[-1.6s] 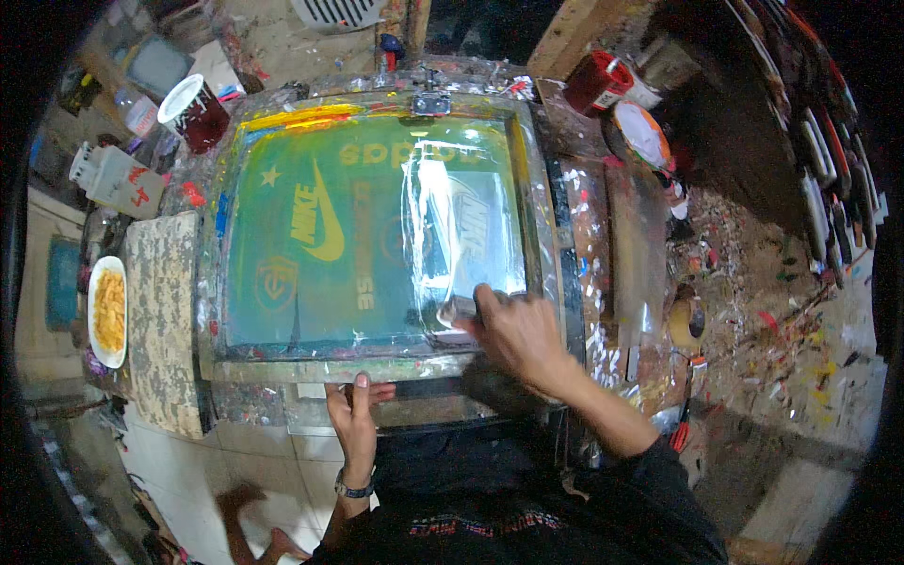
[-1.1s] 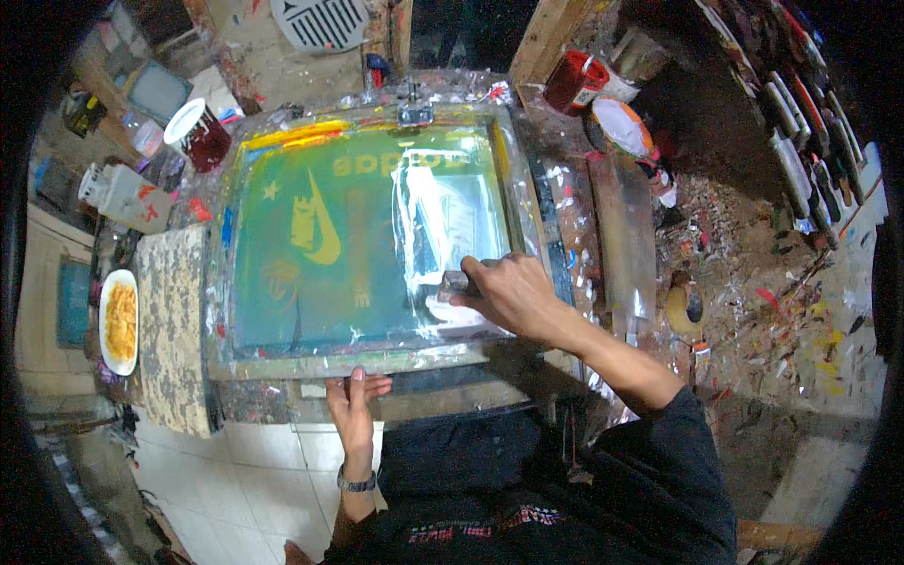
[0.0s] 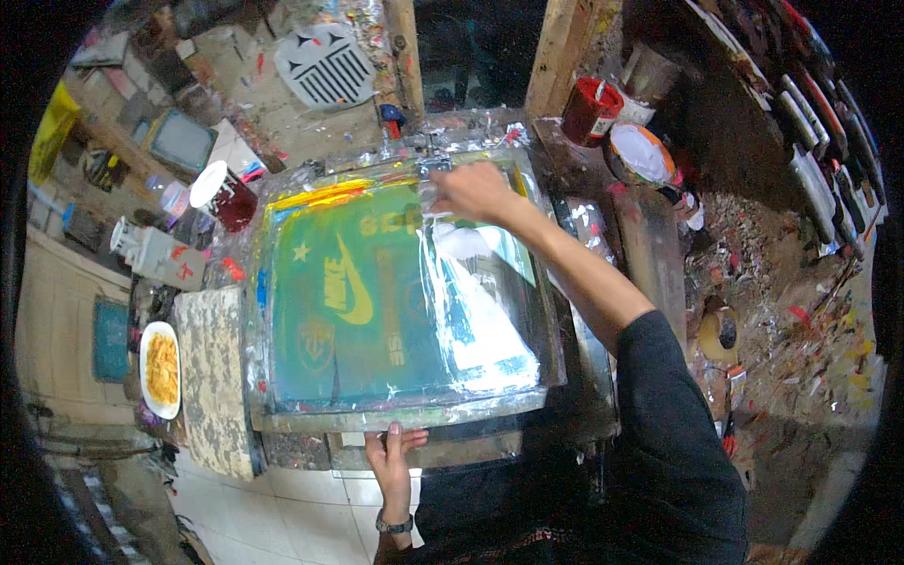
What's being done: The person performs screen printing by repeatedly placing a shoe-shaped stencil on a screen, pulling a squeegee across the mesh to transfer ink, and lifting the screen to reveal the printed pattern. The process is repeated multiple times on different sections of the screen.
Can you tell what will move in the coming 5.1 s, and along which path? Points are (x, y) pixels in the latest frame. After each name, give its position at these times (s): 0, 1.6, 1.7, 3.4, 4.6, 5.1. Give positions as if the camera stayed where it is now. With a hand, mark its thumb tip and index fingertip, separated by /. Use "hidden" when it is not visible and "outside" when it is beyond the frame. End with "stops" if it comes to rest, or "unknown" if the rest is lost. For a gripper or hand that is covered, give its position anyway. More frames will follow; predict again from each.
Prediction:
green mesh printing screen with metal frame: (395, 294) (404, 302) (402, 302) (368, 104) (393, 296) (396, 293)
small squeegee: (460, 184) (491, 373) (492, 376) hidden (488, 358) (488, 324)
left hand: (392, 423)/(388, 417) (382, 431)/(389, 429) (381, 432)/(388, 429) (431, 411)/(416, 360) (394, 435)/(390, 429) (388, 432)/(380, 424)
right hand: (426, 212)/(439, 190) (492, 368)/(488, 351) (492, 376)/(489, 358) outside (479, 350)/(475, 335) (476, 324)/(485, 311)

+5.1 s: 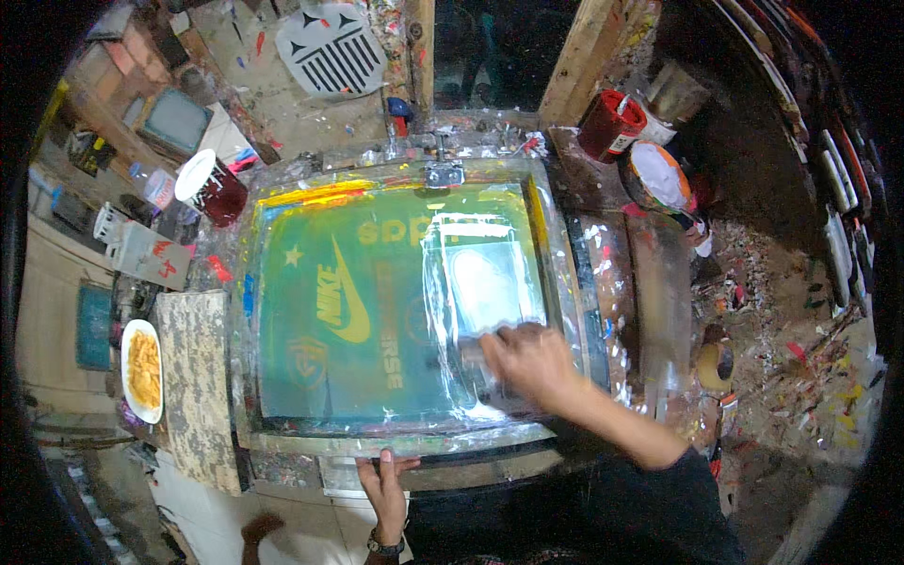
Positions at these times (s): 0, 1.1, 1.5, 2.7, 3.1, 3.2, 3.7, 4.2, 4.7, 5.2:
green mesh printing screen with metal frame: (395, 308) (399, 312) (410, 312) (413, 83) (405, 97) (401, 103) (421, 158) (392, 317) (395, 310) (402, 307)
small squeegee: (494, 350) (485, 244) (499, 406) hidden hidden hidden hidden (508, 399) (488, 278) (477, 213)
green camouflage fabric piece: hidden hidden hidden (324, 361) (244, 445) (249, 449) (249, 449) (249, 449) hidden hidden
left hand: (382, 451)/(372, 440) (381, 454)/(374, 444) (370, 455)/(373, 449) (218, 388)/(221, 375) (263, 436)/(218, 422) (458, 434)/(448, 381) (465, 428)/(445, 375) (395, 454)/(395, 446) (388, 449)/(385, 445) (384, 449)/(377, 441)
right hand: (482, 350)/(492, 336) (461, 266)/(475, 243) (496, 408)/(498, 392) outside unknown

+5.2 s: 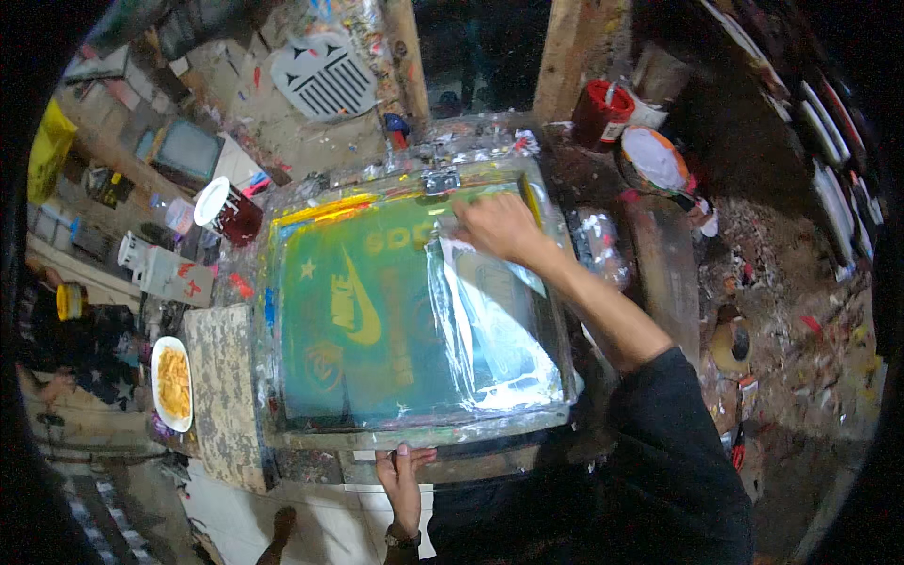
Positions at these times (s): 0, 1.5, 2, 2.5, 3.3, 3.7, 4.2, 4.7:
green mesh printing screen with metal frame: (410, 308) (429, 297) (415, 100) (358, 102) (371, 68) (304, 342) (399, 313) (408, 309)
small squeegee: (473, 215) (495, 374) hidden hidden hidden (521, 345) (478, 352) (487, 295)
green camouflage fabric piece: hidden hidden (480, 307) (226, 416) stops
left hand: (401, 444)/(396, 438) (318, 450)/(317, 427) (423, 268)/(418, 259) (156, 521)/(120, 515) (467, 420)/(460, 377) (424, 414)/(370, 380) (416, 444)/(401, 428) (413, 437)/(401, 426)
right hand: (449, 233)/(467, 214) (450, 404)/(522, 365) outside outside outside (493, 344)/(538, 319) (458, 361)/(465, 341) (468, 304)/(472, 283)

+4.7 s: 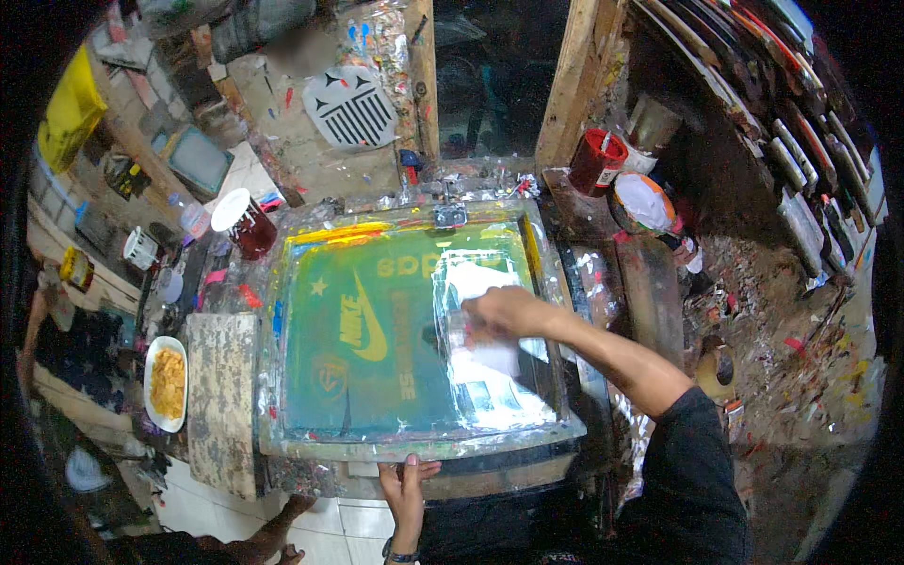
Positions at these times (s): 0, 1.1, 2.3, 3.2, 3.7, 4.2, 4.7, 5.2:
green mesh printing screen with metal frame: (412, 332) (416, 333) (415, 335) (334, 156) (321, 157) (308, 159) (407, 160) (302, 302)
small squeegee: (487, 322) (501, 400) (518, 401) hidden hidden hidden hidden hidden
green camouflage fabric piece: hidden hidden hidden (354, 373) (231, 417) stops
left hand: (410, 455)/(397, 445) (405, 462)/(394, 456) (370, 468)/(371, 449) (277, 401)/(265, 392) (476, 422)/(452, 378) (508, 439)/(486, 393) (479, 445)/(470, 402) (488, 440)/(444, 389)
right hand: (469, 329)/(474, 312) (492, 406)/(499, 388) (479, 425)/(536, 399) (460, 0)/(517, 20) unknown

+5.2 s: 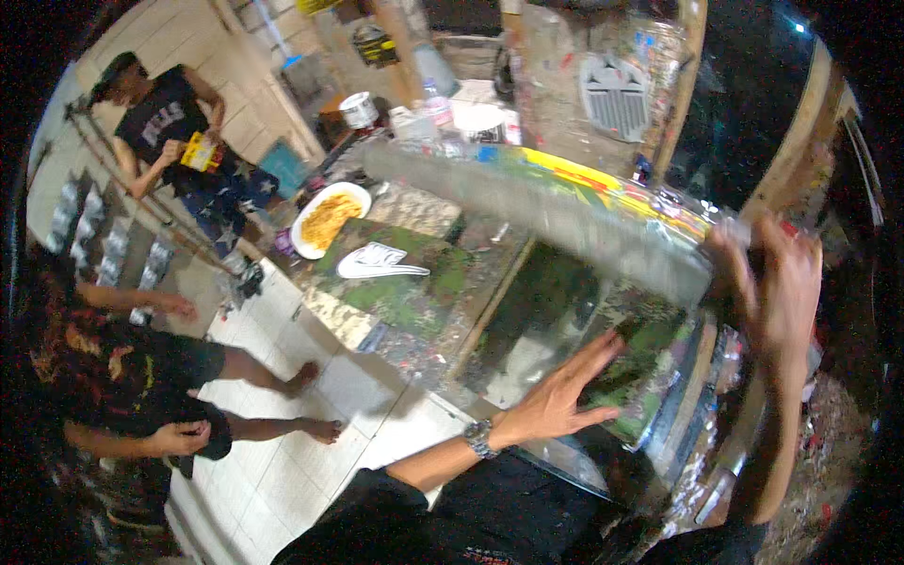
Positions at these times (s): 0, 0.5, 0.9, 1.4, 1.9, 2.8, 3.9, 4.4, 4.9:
green mesh printing screen with metal frame: (565, 205) (584, 295) (582, 295) (584, 294) (585, 300) (691, 134) (673, 153) (666, 160) (557, 290)
small squeegee: hidden (616, 389) (660, 279) (668, 261) (611, 396) hidden hidden hidden (649, 394)
green camouflage fabric piece: (636, 360) hidden hidden hidden hidden (612, 344) (350, 288) stops
left hand: (603, 410)/(600, 347) (527, 404)/(519, 391) (519, 402)/(508, 388) (521, 402)/(512, 385) (510, 402)/(507, 388) (624, 262)/(630, 240) (640, 424)/(659, 385) (558, 427)/(578, 390) (557, 399)/(548, 373)
right hand: (719, 249)/(749, 239) (616, 388)/(621, 375) (640, 284)/(658, 274) (642, 269)/(660, 256) (612, 398)/(618, 386) (721, 46)/(768, 121) unknown

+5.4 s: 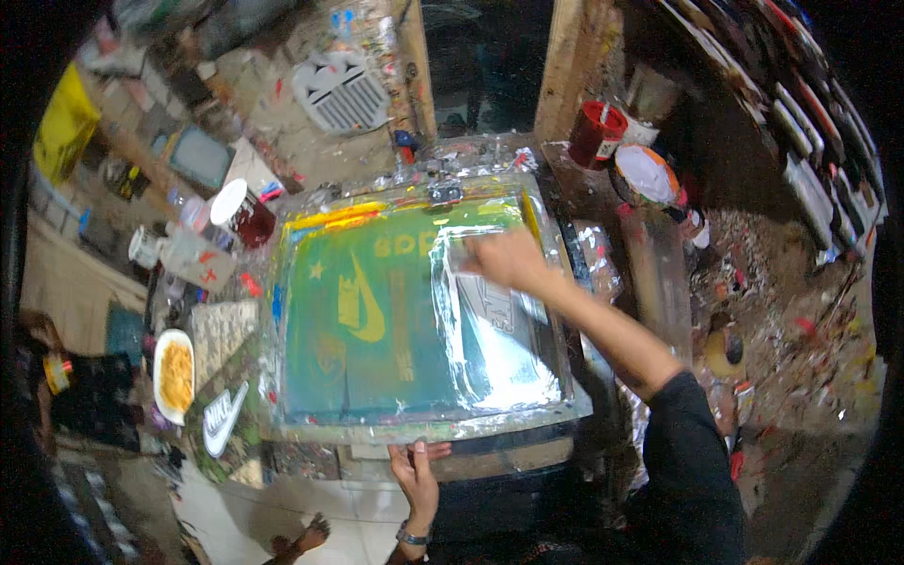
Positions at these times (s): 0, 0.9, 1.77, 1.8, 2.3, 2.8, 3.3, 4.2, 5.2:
green mesh printing screen with metal frame: (412, 311) (409, 309) (395, 282) (396, 271) (313, 107) (395, 117) (458, 130) (433, 295) (429, 292)
small squeegee: (483, 254) (478, 243) (489, 289) (478, 249) hidden hidden hidden (511, 363) (494, 289)
green camouflage fabric piece: (557, 272) (557, 272) (557, 272) (557, 272) (436, 320) (229, 437) (256, 410) stops
left hand: (419, 440)/(410, 433) (411, 444)/(405, 441) (347, 414)/(317, 374) (357, 370)/(327, 338) (357, 300)/(354, 291) (212, 462)/(187, 465) (492, 392)/(482, 349) (429, 412)/(423, 411) (421, 415)/(414, 414)
right hand: (463, 275)/(474, 256) (457, 258)/(471, 238) (455, 319)/(523, 282) (442, 274)/(518, 237) outside unknown

